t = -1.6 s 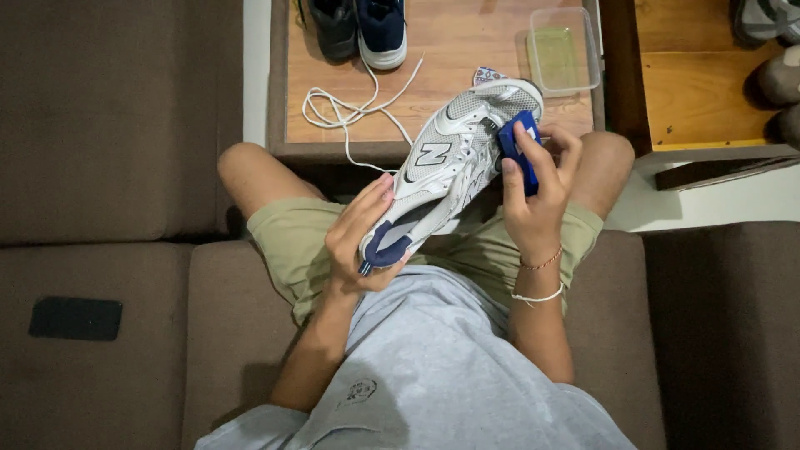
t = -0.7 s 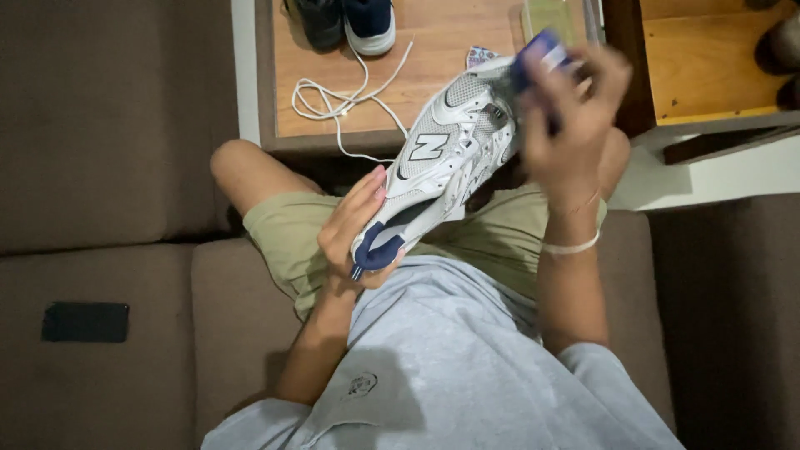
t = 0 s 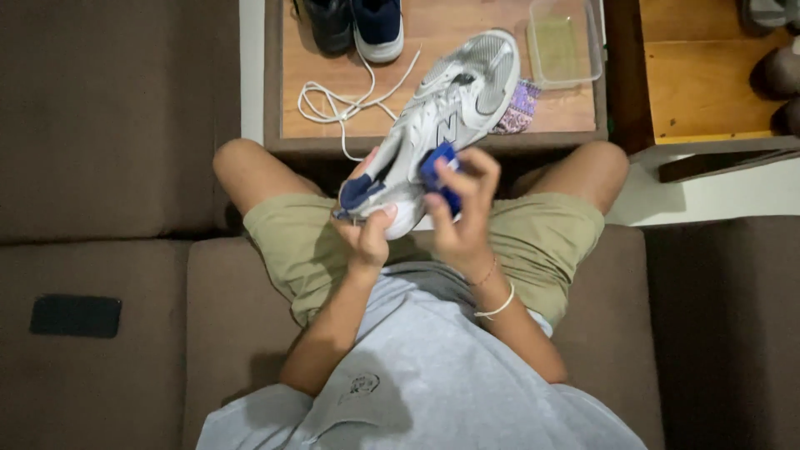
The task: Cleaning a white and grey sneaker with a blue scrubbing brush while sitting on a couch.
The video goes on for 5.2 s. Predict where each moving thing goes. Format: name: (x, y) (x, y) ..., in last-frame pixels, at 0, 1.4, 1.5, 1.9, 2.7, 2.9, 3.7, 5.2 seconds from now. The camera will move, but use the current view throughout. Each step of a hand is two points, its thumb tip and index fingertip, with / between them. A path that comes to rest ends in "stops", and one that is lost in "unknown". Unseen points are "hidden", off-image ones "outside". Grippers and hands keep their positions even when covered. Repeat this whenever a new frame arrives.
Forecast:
white and grey sneaker: (440, 125) (443, 110) (441, 106) (469, 129) (498, 92) (495, 75) (418, 56) (382, 146)
blue scrubbing brush: (441, 175) (465, 128) (454, 145) (519, 110) (568, 90) (541, 78) (469, 110) (501, 105)
left hand: (391, 204)/(371, 160) (426, 175)/(392, 158) (427, 172)/(392, 155) (464, 190)/(447, 141) (500, 78)/(473, 49) (502, 66)/(480, 47) (395, 75)/(383, 68) (332, 171)/(323, 160)
right hand: (435, 188)/(442, 155) (464, 136)/(459, 107) (455, 152)/(450, 125) (517, 114)/(515, 80) (547, 91)/(568, 54) (521, 76)/(541, 40) (456, 110)/(472, 77) (482, 110)/(495, 82)

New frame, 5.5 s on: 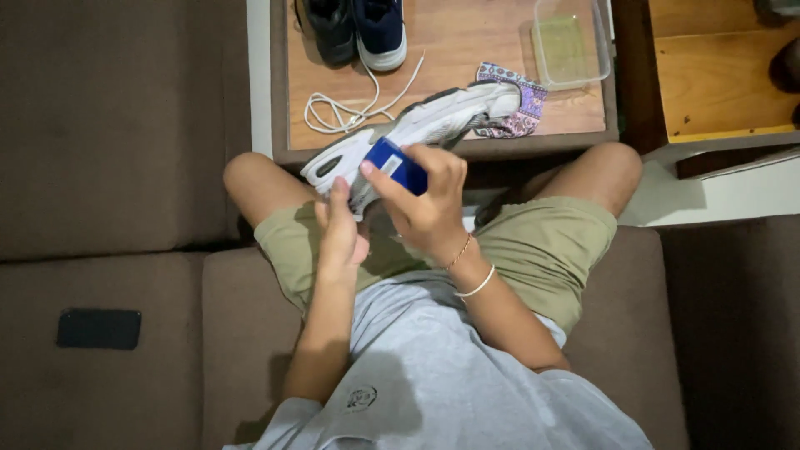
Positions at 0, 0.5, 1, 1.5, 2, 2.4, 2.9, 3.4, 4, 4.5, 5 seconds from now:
white and grey sneaker: (408, 135) (410, 148) (405, 145) (385, 152) (380, 155) (382, 151) (367, 141) (356, 137) (371, 119) (392, 115) (405, 119)
blue scrubbing brush: (395, 169) (409, 165) (409, 177) (425, 161) (455, 142) (461, 139) (540, 77) (575, 12) (573, 24) (435, 113) (475, 122)
left hand: (340, 173)/(333, 175) (357, 184)/(351, 172) (345, 179)/(327, 162) (344, 188)/(297, 165) (337, 180)/(295, 170) (323, 186)/(303, 175) (290, 190)/(314, 161) (286, 184)/(303, 155) (307, 168)/(324, 146) (370, 153)/(334, 125) (412, 199)/(342, 141)
right hand: (388, 172)/(377, 161) (401, 170)/(396, 156) (390, 187)/(393, 162) (410, 166)/(411, 143) (440, 149)/(448, 123) (442, 147)/(457, 118) (536, 76)/(560, 44) (569, 14)/outside (573, 23)/outside (418, 121)/(413, 90) (460, 132)/(476, 93)

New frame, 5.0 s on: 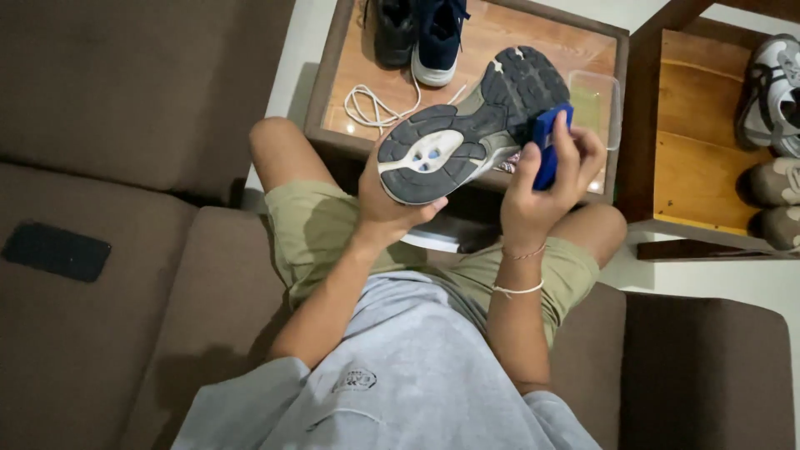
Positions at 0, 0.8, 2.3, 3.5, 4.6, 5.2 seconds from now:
white and grey sneaker: (472, 127) (467, 147) (467, 152) (467, 148) (452, 125) (459, 129)
blue scrubbing brush: (546, 144) (525, 159) (482, 178) (546, 135) hidden (527, 108)
left hand: (456, 201)/(406, 131) (436, 172)/(414, 135) (380, 156)/(409, 149) (385, 155)/(415, 150) (376, 140)/(405, 144) (389, 140)/(413, 139)
right hand: (527, 150)/(556, 119) (497, 161)/(523, 134) (470, 183)/(468, 169) (541, 137)/(562, 114) unknown

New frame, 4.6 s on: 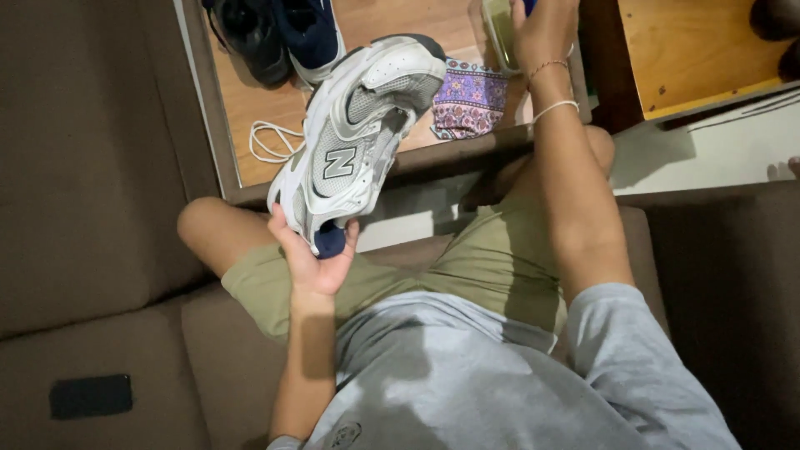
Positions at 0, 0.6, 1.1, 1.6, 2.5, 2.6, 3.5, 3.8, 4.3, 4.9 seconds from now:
white and grey sneaker: (354, 140) (358, 148) (341, 176) (352, 201) (359, 201) (356, 207) (337, 226) (352, 202) (358, 191) (367, 184)
blue scrubbing brush: hidden (384, 139) (346, 237) (360, 277) (400, 244) (431, 212) (411, 209) (392, 224) (405, 221) (470, 149)
left hand: (276, 204)/(316, 183) (285, 203)/(319, 178) (303, 227)/(279, 197) (325, 254)/(284, 217) (268, 268)/(302, 220) (255, 270)/(299, 226) (281, 283)/(262, 249) (272, 272)/(299, 227) (262, 257)/(321, 225) (275, 249)/(334, 229)

